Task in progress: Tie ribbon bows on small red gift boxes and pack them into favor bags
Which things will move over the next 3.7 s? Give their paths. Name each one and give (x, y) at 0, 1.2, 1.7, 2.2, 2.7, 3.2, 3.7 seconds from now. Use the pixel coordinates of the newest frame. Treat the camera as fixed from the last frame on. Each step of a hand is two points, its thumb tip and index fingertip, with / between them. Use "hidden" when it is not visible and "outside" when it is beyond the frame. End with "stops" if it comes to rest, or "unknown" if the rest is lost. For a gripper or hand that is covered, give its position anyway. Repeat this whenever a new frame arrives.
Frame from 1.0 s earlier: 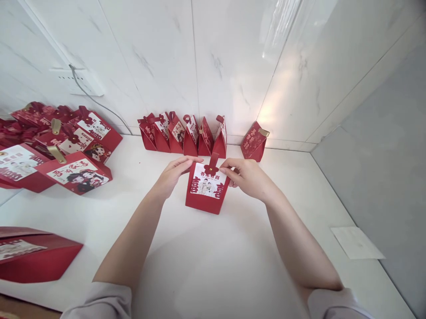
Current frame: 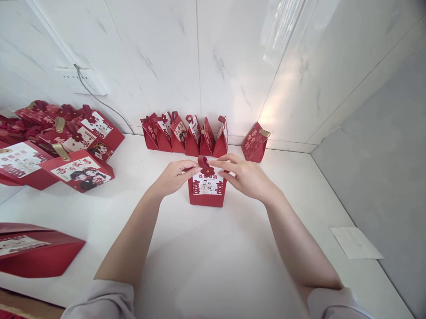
red gift box with white label and flower clasp: (207, 185) (207, 179) (208, 178) (207, 170) (206, 173) (204, 176) (199, 178)
left hand: (201, 169)/(202, 174) (203, 180)/(200, 155) (202, 188)/(205, 172) (208, 189)/(196, 155) (204, 174)/(196, 156) (198, 177)/(190, 188) (188, 193)/(185, 201)
right hand: (224, 172)/(209, 163) (221, 177)/(220, 165) (220, 185)/(217, 173) (211, 179)/(214, 172) (212, 175)/(221, 185) (212, 177)/(221, 187) (214, 197)/(217, 203)

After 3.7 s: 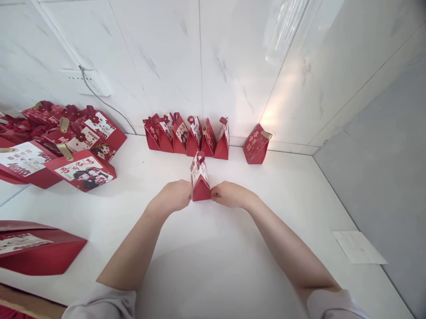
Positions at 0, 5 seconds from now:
right hand: (215, 198)/(218, 204) (220, 187)/(223, 191)

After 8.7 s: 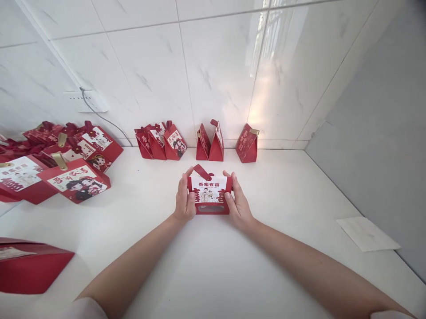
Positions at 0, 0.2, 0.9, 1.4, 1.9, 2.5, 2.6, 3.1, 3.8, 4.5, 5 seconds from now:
red gift box with clear window and red ribbon loop: (210, 193) (212, 195) (209, 196) (207, 198) (207, 204) (209, 207) (209, 206) stops
left hand: (194, 194)/(188, 173) (195, 191)/(192, 175) (199, 177)/(203, 177) (210, 181)/(207, 181) (211, 184)/(210, 183) (214, 189)/(211, 190) (212, 186)/(210, 188) (209, 183)/(197, 194) (208, 186)/(209, 184) (209, 185)/(208, 189) (210, 186)/(210, 182)
right hand: (227, 194)/(233, 173) (227, 195)/(233, 173) (224, 195)/(230, 172) (225, 194)/(226, 173) (210, 178)/(198, 182) (213, 176)/(214, 189) (212, 179)/(214, 189) (213, 172)/(206, 175) (217, 173)/(220, 172) (220, 184)/(222, 188) (225, 180)/(217, 179)

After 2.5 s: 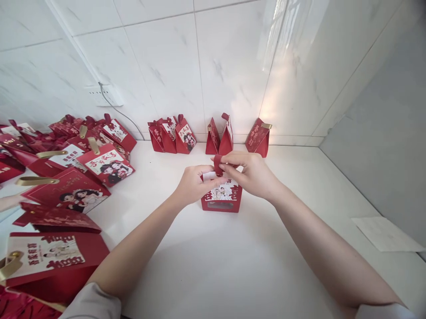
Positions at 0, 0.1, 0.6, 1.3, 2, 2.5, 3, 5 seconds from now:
red gift box with clear window and red ribbon loop: (222, 192) (222, 192) (224, 191) (226, 189) (226, 190) (224, 190) (225, 191) (221, 171)
left hand: (226, 178)/(221, 179) (224, 175)/(221, 177) (221, 172)/(209, 182) (220, 174)/(220, 173) (221, 173)/(219, 178) (221, 175)/(221, 172) (227, 178)/(226, 175) unknown
right hand: (225, 165)/(226, 177) (224, 167)/(226, 177) (226, 160)/(218, 164) (230, 161)/(232, 161) (231, 173)/(234, 178) (236, 169)/(229, 168) (239, 170)/(218, 164) (235, 178)/(232, 171)

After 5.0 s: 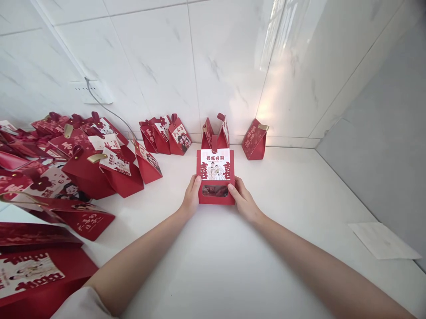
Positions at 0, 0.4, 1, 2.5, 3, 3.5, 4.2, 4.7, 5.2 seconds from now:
red gift box with clear window and red ribbon loop: (216, 176) (216, 177) (215, 176) (241, 167) (245, 164) (244, 167) (250, 163) (237, 165) (228, 166)
red gift box with white label and gold handle: (37, 275) (37, 275) (37, 275) (128, 222) (191, 188) (191, 188) (200, 173) (214, 152) (214, 152)
red gift box with couple picture and gold handle: (77, 217) (77, 217) (77, 217) (140, 197) (172, 165) (172, 165) (173, 165) (181, 159) (191, 157)
red gift box with gold lettering and floral print: hidden hidden hidden (43, 235) (43, 235) (120, 184) (124, 187) stops
right hand: (230, 184)/(227, 176) (232, 184)/(227, 172) (232, 184)/(229, 170) (254, 177)/(248, 178) (258, 176)/(247, 173) (257, 176)/(247, 172) (261, 174)/(251, 170) (251, 173)/(243, 172) (243, 171)/(236, 173)

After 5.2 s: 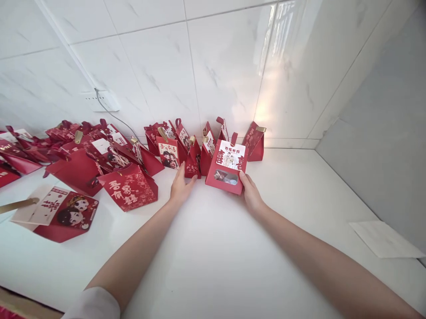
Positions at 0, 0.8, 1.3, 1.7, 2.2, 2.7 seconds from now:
red gift box with clear window and red ribbon loop: (227, 167) (226, 167) (225, 168) (219, 173) (217, 176) (216, 176)
red gift box with couple picture and gold handle: (192, 159) (191, 156) (193, 151) stops
left hand: (195, 175)/(187, 162) (184, 169)/(183, 172) (197, 171)/(192, 157) unknown
right hand: (241, 171)/(236, 173) (242, 172)/(235, 174) (239, 173)/(233, 175) (234, 178)/(231, 175) (227, 182)/(225, 172) (229, 180)/(226, 172)

